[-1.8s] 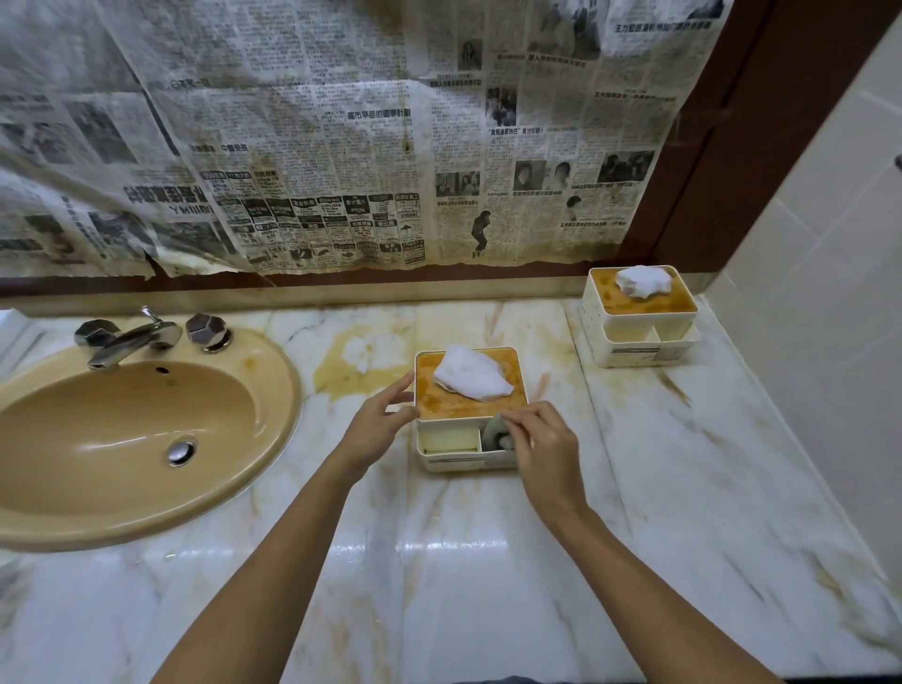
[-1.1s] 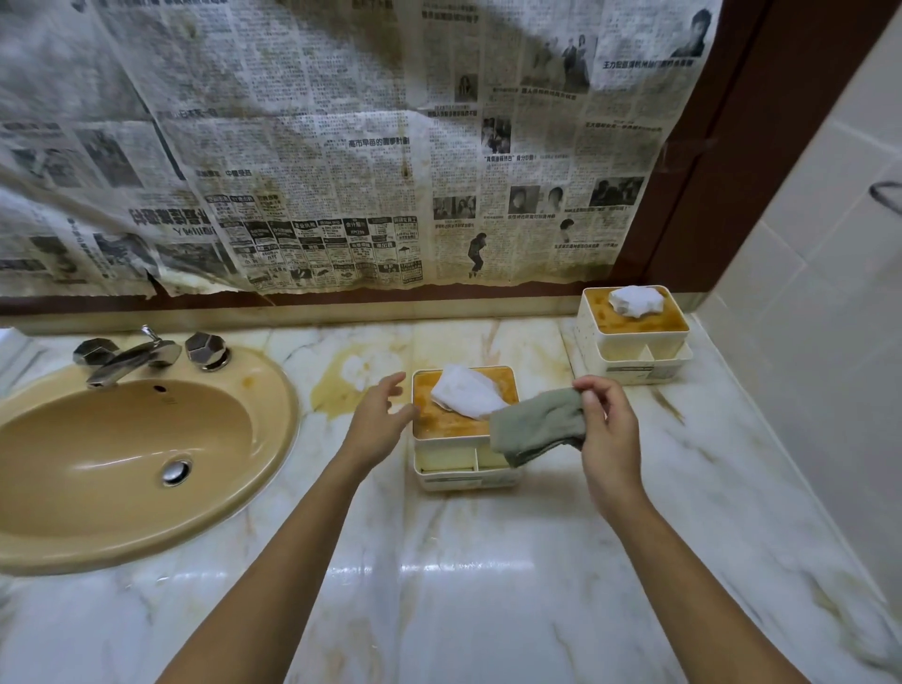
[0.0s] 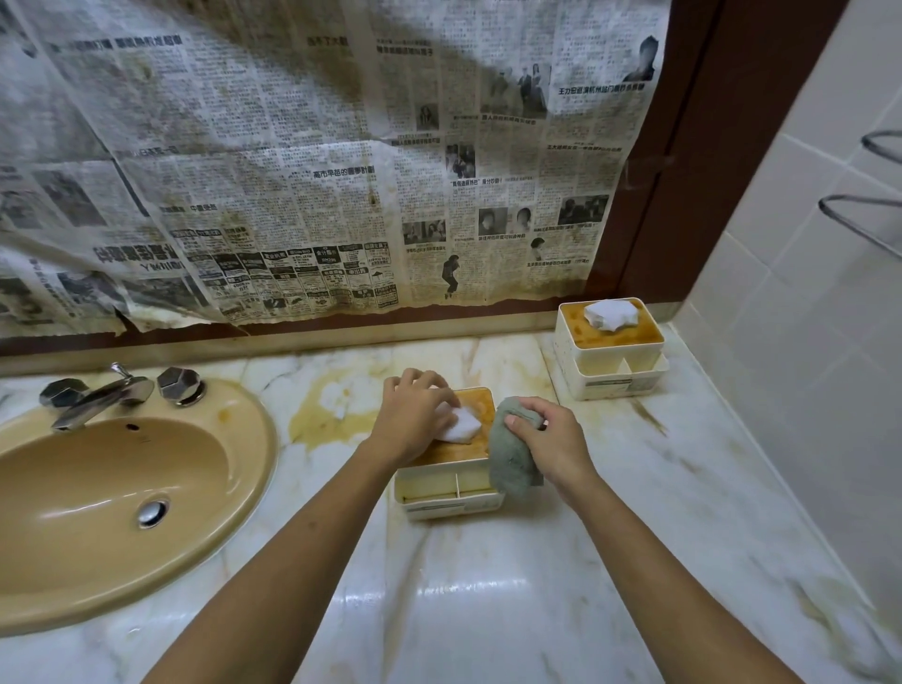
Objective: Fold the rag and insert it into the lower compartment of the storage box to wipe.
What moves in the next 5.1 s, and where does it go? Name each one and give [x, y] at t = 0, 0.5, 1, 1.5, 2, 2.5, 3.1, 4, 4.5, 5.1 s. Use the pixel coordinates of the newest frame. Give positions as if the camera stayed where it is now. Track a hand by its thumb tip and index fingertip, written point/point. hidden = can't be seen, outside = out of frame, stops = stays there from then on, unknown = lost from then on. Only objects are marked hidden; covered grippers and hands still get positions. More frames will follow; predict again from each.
white tissue storage box with wooden lid: [447, 453] [446, 452] [443, 451] [449, 441] [451, 443] [451, 444] [453, 443] [437, 479] [446, 469] [451, 467]
gray-green rag: [513, 447] [503, 444] [486, 444] [487, 426] [477, 407] [476, 407] [501, 396] [527, 472] [520, 476] [523, 455]
left hand: [457, 409]/[458, 402] [429, 398]/[440, 395] [427, 404]/[427, 411] [458, 432]/[432, 377] [453, 454]/[432, 374] [450, 453]/[428, 372] [447, 455]/[430, 372] [415, 451]/[372, 404] [409, 411]/[391, 398] [462, 416]/[424, 389]
right hand: [508, 415]/[509, 401] [501, 412]/[504, 390] [487, 422]/[482, 409] [493, 399]/[489, 387] [482, 382]/[484, 375] [480, 384]/[486, 378] [505, 359]/[500, 360] [513, 425]/[502, 429] [506, 431]/[495, 433] [523, 411]/[515, 407]

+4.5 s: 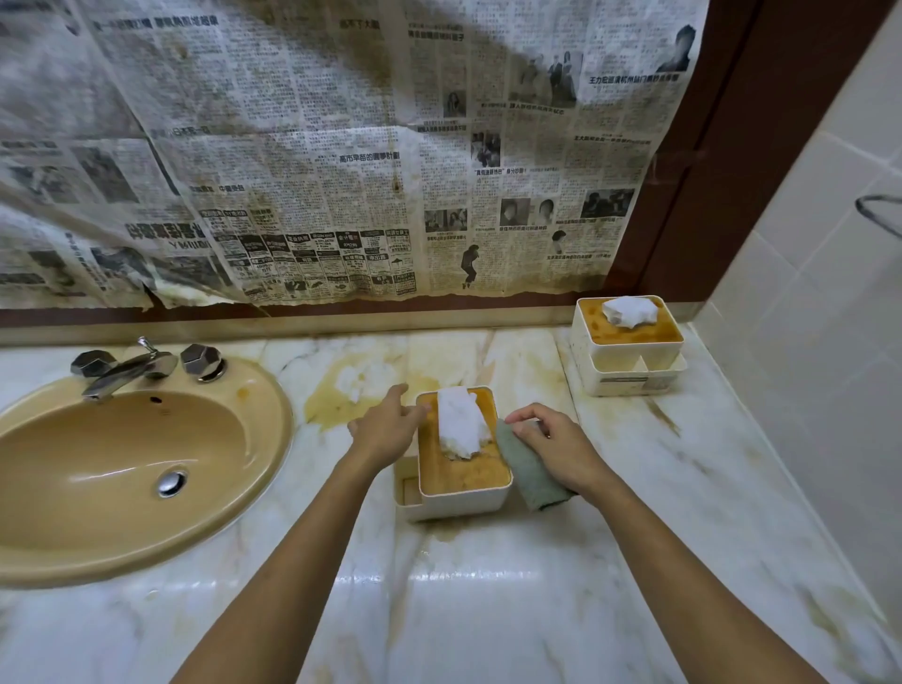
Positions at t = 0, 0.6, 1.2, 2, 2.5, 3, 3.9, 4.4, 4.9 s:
gray-green rag: [530, 467] [535, 446] [505, 444] [487, 421] [482, 410] [481, 405] [548, 417] [542, 422] [513, 428]
left hand: [423, 397]/[406, 384] [475, 405]/[439, 376] [461, 418]/[425, 373] [422, 403]/[432, 425] [427, 407]/[431, 417] [439, 413]/[432, 399] [511, 415]/[432, 367] [495, 459]/[460, 357] [453, 484]/[461, 387]
right hand: [518, 422]/[507, 423] [537, 402]/[529, 398] [509, 405]/[502, 399] [488, 414]/[492, 382] [484, 402]/[491, 370] [481, 396]/[489, 365] [562, 388]/[544, 390] [553, 390]/[545, 391] [526, 397]/[520, 393]

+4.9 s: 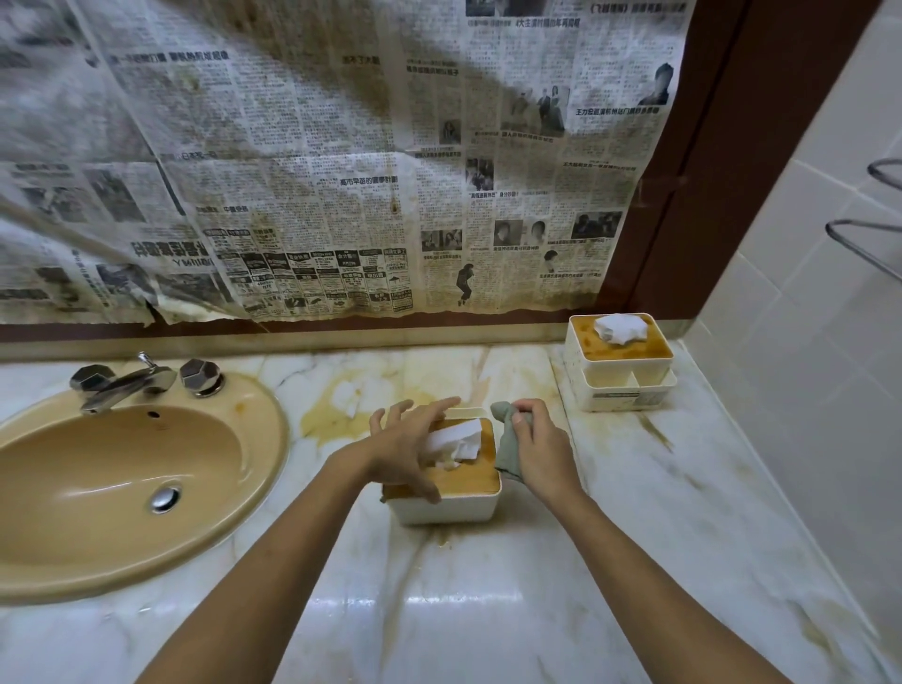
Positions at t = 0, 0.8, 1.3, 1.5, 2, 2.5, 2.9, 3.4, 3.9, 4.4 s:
gray-green rag: [507, 441] [478, 439] [476, 435] [477, 451] [476, 441] [512, 431] [493, 441] [506, 458] [492, 440] [493, 444]
left hand: [447, 497]/[457, 401] [456, 492]/[447, 457] [449, 503]/[440, 457] [449, 503]/[443, 447] [452, 505]/[444, 415] [450, 507]/[446, 417] [435, 507]/[443, 398] [412, 414]/[389, 390] [454, 411]/[430, 397] [433, 416]/[420, 432]
right hand: [520, 411]/[514, 407] [478, 426]/[478, 402] [479, 430]/[485, 395] [479, 453]/[485, 416] [477, 443]/[484, 406] [519, 410]/[502, 406] [499, 416]/[488, 426] [522, 435]/[513, 454] [506, 410]/[497, 411] [507, 415]/[497, 414]

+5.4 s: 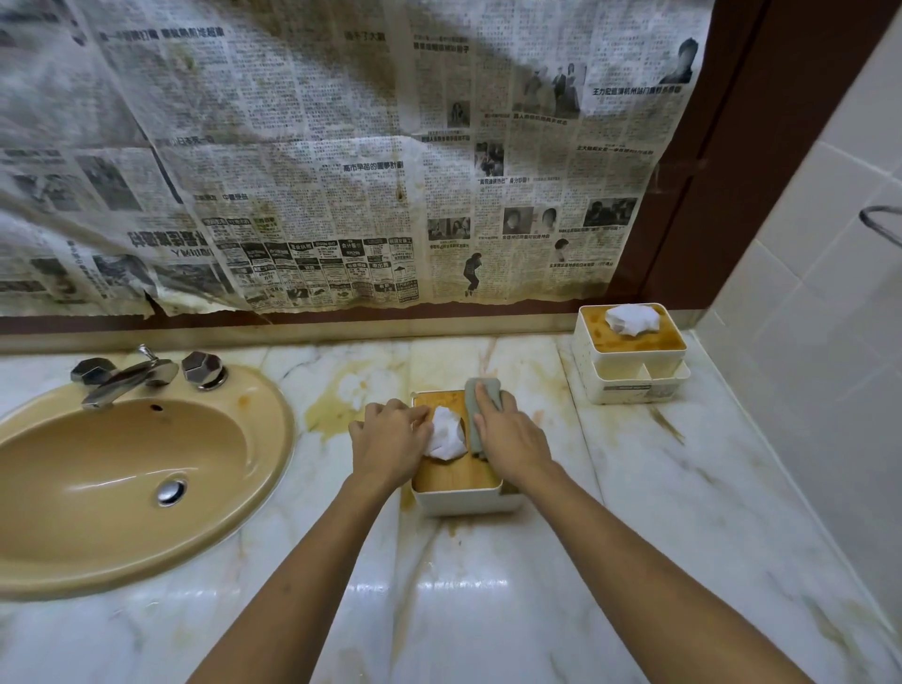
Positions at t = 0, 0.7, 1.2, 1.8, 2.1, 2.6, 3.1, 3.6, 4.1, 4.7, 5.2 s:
white tissue storage box with wooden lid: [461, 454] [460, 453] [463, 453] [471, 453] [476, 464] [473, 466] [444, 470] [444, 476] [463, 490] [470, 502] [470, 502]
gray-green rag: [478, 413] [477, 417] [478, 401] [517, 419] [535, 439] [531, 423] [512, 436] [489, 421] [523, 399] [492, 401] [469, 406]
left hand: [423, 417]/[427, 411] [422, 424]/[427, 403] [418, 422]/[430, 410] [469, 415]/[413, 386] [506, 423]/[420, 370] [501, 461]/[436, 377] [434, 486]/[422, 387] [427, 496]/[423, 395] [446, 514]/[428, 403] [453, 390]/[460, 391] [433, 372]/[437, 385]
right hand: [478, 412]/[483, 380] [479, 420]/[483, 386] [483, 411]/[479, 379] [530, 402]/[512, 402] [547, 425]/[542, 438] [546, 399]/[532, 398] [526, 412]/[510, 410] [491, 395]/[485, 400] [534, 373]/[516, 383] [499, 380]/[472, 383] [492, 374]/[481, 359]

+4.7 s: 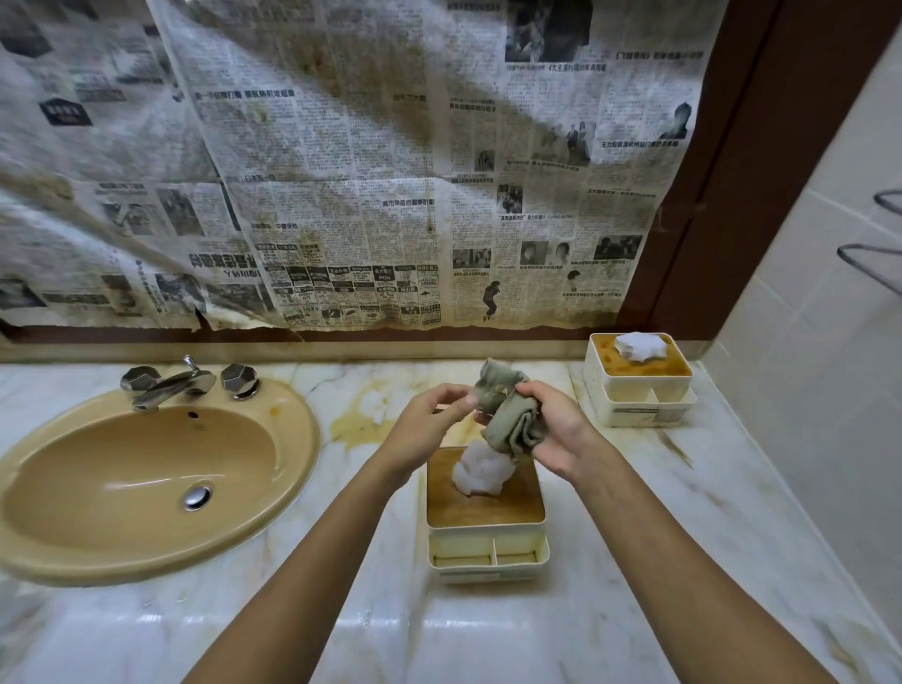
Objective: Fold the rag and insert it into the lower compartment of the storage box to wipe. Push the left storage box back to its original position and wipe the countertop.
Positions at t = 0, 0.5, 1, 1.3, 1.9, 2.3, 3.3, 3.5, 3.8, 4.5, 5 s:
gray-green rag: [509, 410] [488, 412] [474, 407] [469, 375] [466, 384] [451, 371] [431, 455] [424, 458] [426, 458] [430, 437] [378, 443]
left hand: [474, 397]/[480, 399] [456, 381]/[460, 393] [466, 371]/[469, 365] [459, 365]/[455, 338] [449, 380]/[440, 352] [392, 354]/[394, 343] [359, 435]/[362, 432] [331, 426]/[329, 414] [312, 426]/[309, 420] [303, 417]/[303, 397] [299, 416]/[301, 399]
right hand: [516, 391]/[490, 395] [510, 384]/[500, 370] [471, 378]/[475, 374] [501, 347]/[484, 356] [500, 359]/[486, 353] [503, 339]/[490, 329] [460, 416]/[478, 417] [426, 439]/[470, 429] [412, 420]/[476, 411] [390, 382]/[432, 376] [322, 427]/[327, 403]

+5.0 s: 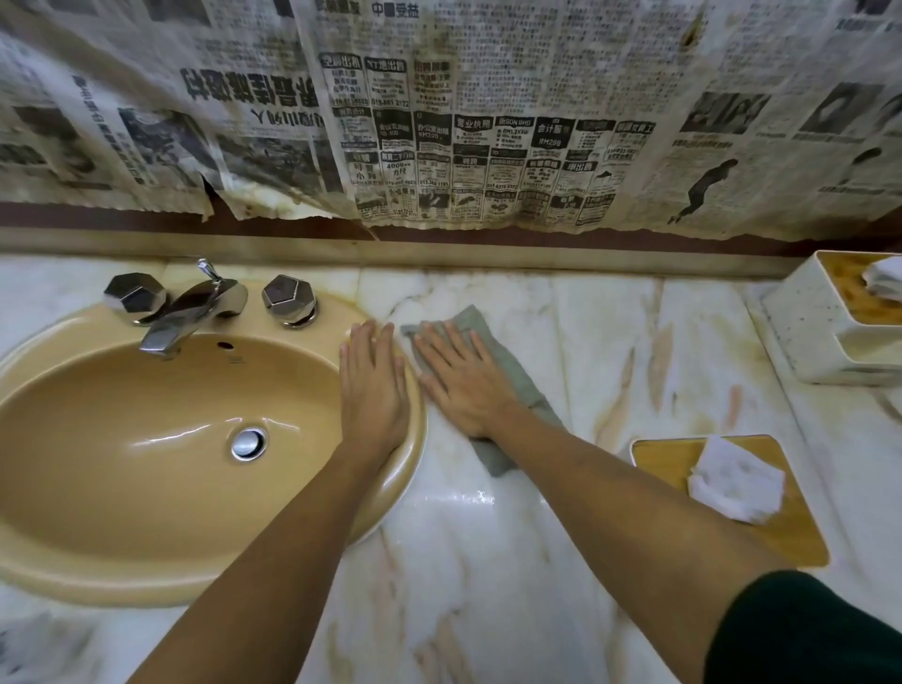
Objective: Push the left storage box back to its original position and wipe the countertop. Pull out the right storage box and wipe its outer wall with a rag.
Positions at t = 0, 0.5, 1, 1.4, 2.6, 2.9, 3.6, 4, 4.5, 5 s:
white tissue storage box with wooden lid: [733, 508] [733, 508] [733, 508] [733, 508] [586, 365] [502, 325] [476, 316] stops
gray-green rag: [488, 386] [523, 476] [529, 582] [551, 587] [551, 587] [551, 587] [551, 587] [551, 587] [551, 587] hidden
left hand: [391, 357]/[387, 329] [415, 438]/[408, 404] [497, 488]/[505, 475] [583, 476]/[596, 470] [506, 329]/[530, 331] [423, 293]/[452, 294] [409, 282]/[430, 285] [425, 273]/[431, 259] [743, 278]/[746, 281] [881, 270]/[833, 277]
right hand: [425, 373]/[422, 334] [488, 490]/[488, 435] [562, 647]/[519, 621] [784, 507]/[737, 496] [691, 348]/[665, 359] [586, 309]/[562, 315] [543, 305]/[525, 302] [580, 301]/[572, 304] [892, 304]/[883, 313] outside

